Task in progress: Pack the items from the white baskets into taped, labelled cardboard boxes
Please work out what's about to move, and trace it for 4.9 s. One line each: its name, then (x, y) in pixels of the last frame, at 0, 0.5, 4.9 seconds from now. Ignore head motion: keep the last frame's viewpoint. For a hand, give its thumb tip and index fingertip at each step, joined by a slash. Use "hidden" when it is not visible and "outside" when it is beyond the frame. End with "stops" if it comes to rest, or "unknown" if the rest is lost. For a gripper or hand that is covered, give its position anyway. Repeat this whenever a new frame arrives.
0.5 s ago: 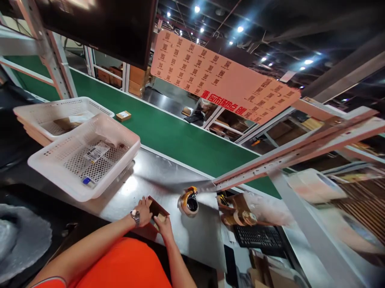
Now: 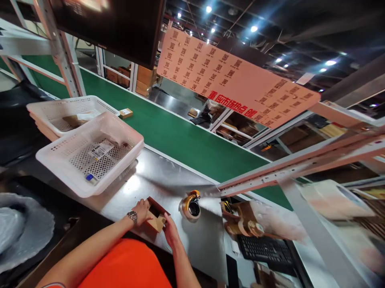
left hand: (152, 218)/(150, 206) (151, 202)/(150, 197) (158, 207)/(157, 199)

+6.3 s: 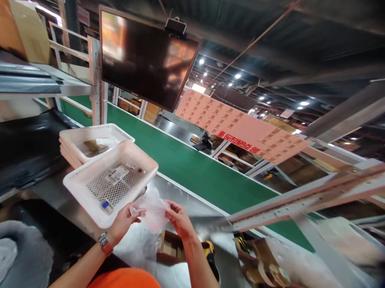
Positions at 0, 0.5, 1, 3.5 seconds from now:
piece of clear bubble wrap: (152, 210) (165, 217) (150, 222) hidden
left hand: (144, 211)/(141, 208) (155, 213)/(147, 208) (160, 216)/(149, 226) (158, 219)/(157, 224)
right hand: (166, 209)/(164, 202) (172, 215)/(174, 217) (155, 226)/(162, 216) (164, 249)/(160, 233)

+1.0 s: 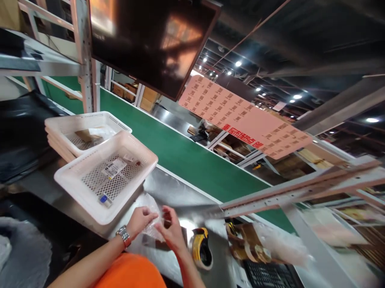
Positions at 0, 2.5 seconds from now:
left hand: (161, 212)/(150, 220) (158, 212)/(157, 216)
right hand: (156, 220)/(162, 210) (164, 239)/(160, 226)

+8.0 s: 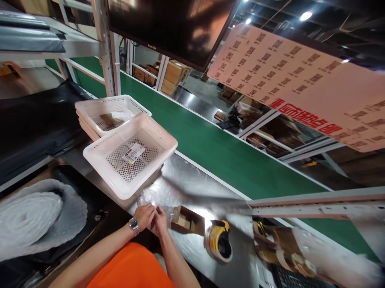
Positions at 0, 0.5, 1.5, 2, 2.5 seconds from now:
left hand: (153, 211)/(154, 214) (149, 216)/(155, 202) (151, 207)/(153, 199) (154, 205)/(158, 204) (154, 206)/(160, 205)

